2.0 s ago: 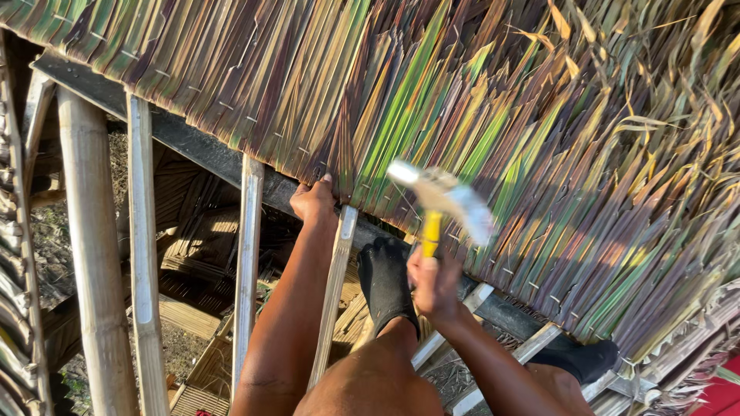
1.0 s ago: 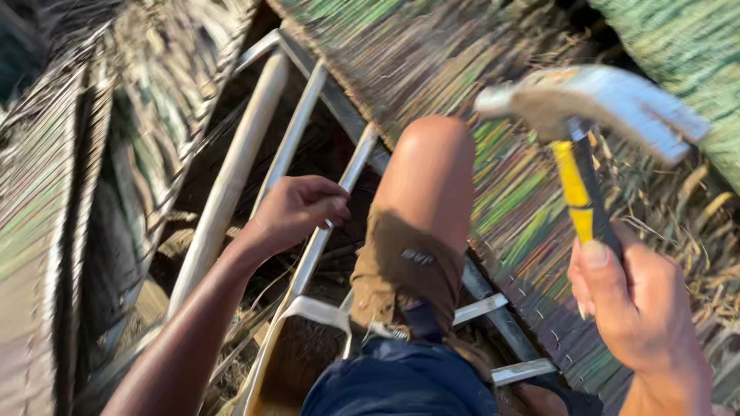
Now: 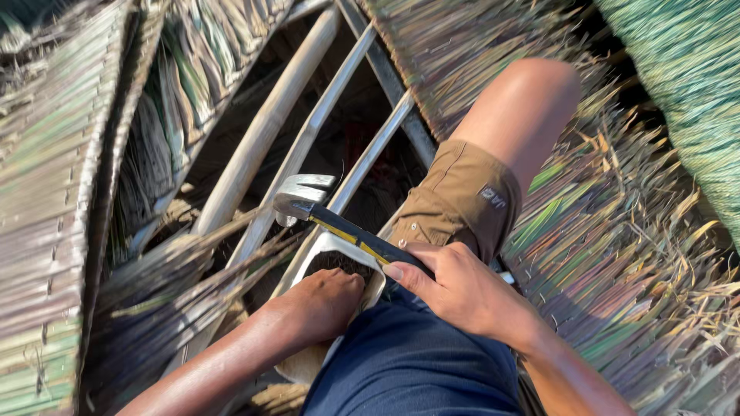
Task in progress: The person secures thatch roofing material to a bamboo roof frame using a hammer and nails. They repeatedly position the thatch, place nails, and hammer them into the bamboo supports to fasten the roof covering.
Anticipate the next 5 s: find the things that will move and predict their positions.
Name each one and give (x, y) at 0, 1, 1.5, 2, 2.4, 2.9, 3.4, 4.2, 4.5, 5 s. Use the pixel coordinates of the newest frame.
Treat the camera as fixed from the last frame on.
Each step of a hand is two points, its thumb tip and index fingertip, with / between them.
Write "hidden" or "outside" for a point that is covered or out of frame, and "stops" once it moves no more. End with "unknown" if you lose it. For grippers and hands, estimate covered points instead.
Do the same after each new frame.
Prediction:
claw hammer with yellow and black handle: (347, 231) (428, 88) (372, 92) (376, 92) (380, 78) (372, 68) (367, 88) (394, 32) (363, 44) (367, 65)
left hand: (355, 306)/(355, 291) (338, 57)/(333, 53) (340, 63)/(337, 59) (344, 74)/(347, 69) (343, 79)/(346, 75) (343, 76)/(344, 72) (322, 48)/(311, 51) (321, 45)/(304, 40) (318, 32)/(306, 31) (308, 22)/(309, 21)
right hand: (390, 266)/(403, 276) (434, 99)/(441, 114) (380, 104)/(386, 117) (381, 107)/(387, 120) (385, 94)/(387, 111) (374, 85)/(374, 102) (370, 101)/(370, 120) (389, 56)/(382, 74) (372, 63)/(373, 82) (380, 80)/(389, 94)

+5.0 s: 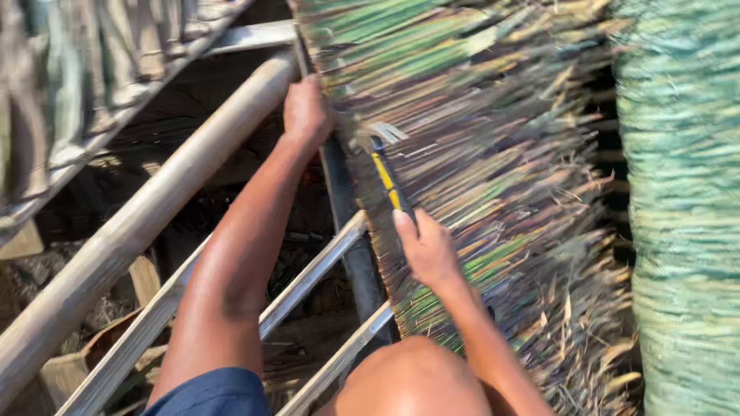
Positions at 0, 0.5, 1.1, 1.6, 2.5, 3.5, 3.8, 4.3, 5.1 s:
claw hammer with yellow and black handle: (388, 183) (50, 350) outside outside outside (526, 292) (414, 300) (409, 279) (422, 267)
small dark thatch scrap: hidden outside outside outside hidden (554, 87) (617, 44) hidden hidden
left hand: (324, 89)/(327, 85) outside outside unknown
right hand: (400, 216)/(410, 227) (71, 384)/(111, 356) outside outside outside (515, 339)/(540, 343) (423, 334)/(450, 324) (440, 307)/(456, 294) (453, 304)/(463, 291)

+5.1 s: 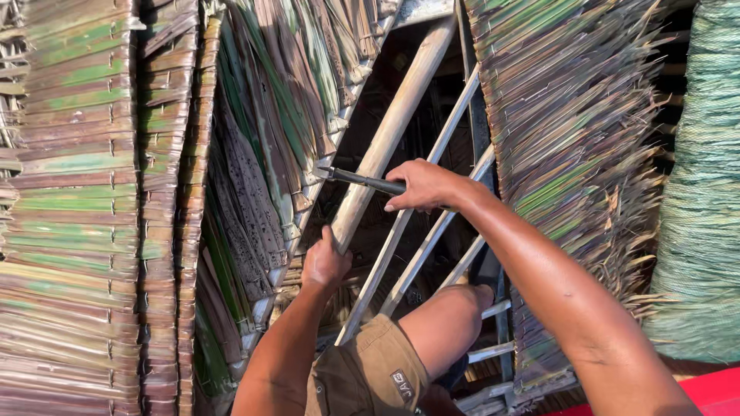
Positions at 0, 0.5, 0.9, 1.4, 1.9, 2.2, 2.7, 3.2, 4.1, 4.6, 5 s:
claw hammer with yellow and black handle: (370, 181) (441, 199) (560, 263) (482, 242) (536, 221) (514, 210) (490, 192) (527, 362) (468, 312) (376, 296) (431, 399)
left hand: (350, 251)/(331, 232) (366, 255)/(343, 240) (368, 262)/(345, 249) (367, 256)/(343, 244) (364, 259)/(339, 247) (361, 259)/(335, 247) (356, 256)/(330, 242) (341, 246)/(308, 232) (318, 267)/(306, 236) (328, 289)/(309, 243) (308, 273)/(288, 239)
right hand: (391, 207)/(401, 200) (455, 232)/(465, 220) (557, 302)/(575, 304) (480, 276)/(502, 280) (523, 269)/(539, 271) (501, 256)/(519, 261) (489, 234)/(509, 237) (509, 386)/(508, 390) (463, 354)/(480, 360) (372, 338)/(386, 329) outside

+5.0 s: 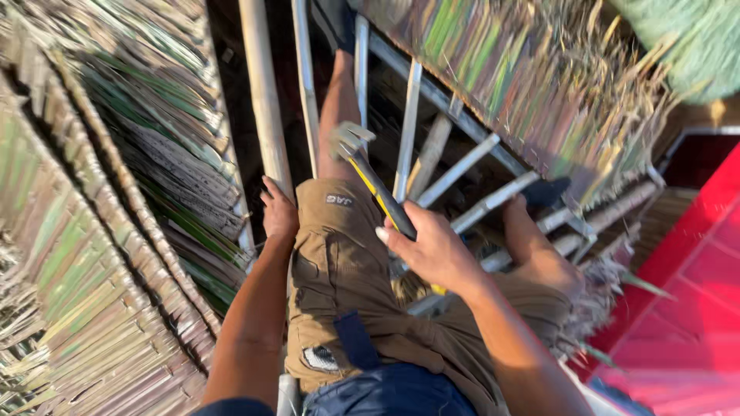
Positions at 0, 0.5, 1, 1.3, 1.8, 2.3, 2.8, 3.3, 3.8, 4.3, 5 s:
claw hammer with yellow and black handle: (379, 191) (221, 269) (229, 328) (273, 313) (542, 272) (642, 316) (636, 313) (605, 247) (716, 215) (604, 195) outside
green and brown palm thatch panel: (87, 300) (78, 325) outside outside (461, 352) (666, 200) (634, 211) (600, 176) (654, 174) (590, 168) outside
left hand: (295, 203)/(268, 179) (205, 282)/(154, 264) (8, 383)/(4, 384) outside (611, 152)/outside (588, 140)/(619, 124) (560, 150)/(586, 143) (545, 153)/(578, 140) (545, 151)/(578, 141) (546, 141)/(581, 133) outside
right hand: (380, 230)/(394, 228) (243, 313)/(275, 298) (246, 361)/(271, 347) (271, 349)/(286, 341) (510, 300)/(507, 310) (620, 320)/(611, 325) (613, 320)/(601, 328) (575, 267)/(582, 285) (673, 251)/(690, 253) (599, 228)/(619, 221) outside

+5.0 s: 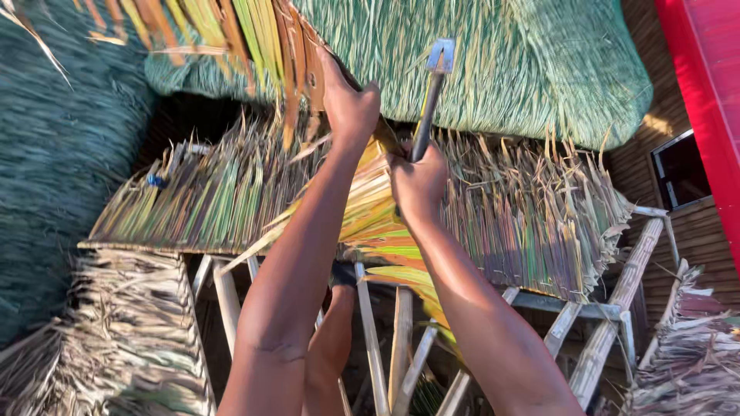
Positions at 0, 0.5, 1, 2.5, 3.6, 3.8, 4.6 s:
claw hammer with yellow and black handle: (427, 116) (458, 117) (346, 182) (438, 274) (234, 403) outside outside
green and brown palm thatch panel: (358, 168) (354, 63) (360, 108) (346, 225) (363, 217) stops
left hand: (369, 82)/(313, 43) (442, 69)/(442, 1) (436, 131)/(443, 105) (316, 258)/(327, 251) outside outside outside
right hand: (396, 156)/(405, 153) (417, 119)/(415, 117) (389, 193)/(388, 195) (424, 277)/(429, 275) (256, 407)/(277, 393) outside outside

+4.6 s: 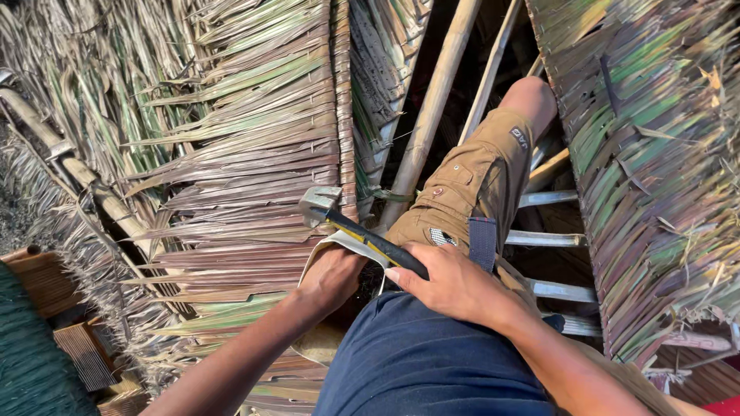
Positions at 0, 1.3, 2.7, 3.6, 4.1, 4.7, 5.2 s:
claw hammer with yellow and black handle: (370, 240) (736, 357) (612, 232) (573, 250) (566, 252) (615, 282) (620, 278)
green and brown palm thatch panel: (636, 173) (636, 173) (606, 138) (546, 136) (536, 146) (578, 137) (582, 141)
left hand: (352, 272)/(368, 257) (587, 293)/(588, 291) (551, 156)/(551, 153) (479, 120)/(486, 119) (472, 129)/(476, 128) (510, 115)/(508, 113) (519, 123)/(515, 123)
right hand: (391, 274)/(400, 266) (735, 383)/(714, 399) (611, 254)/(621, 245) (561, 257)/(566, 262) (560, 263)/(570, 263) (604, 264)/(608, 270) (612, 258)/(612, 261)

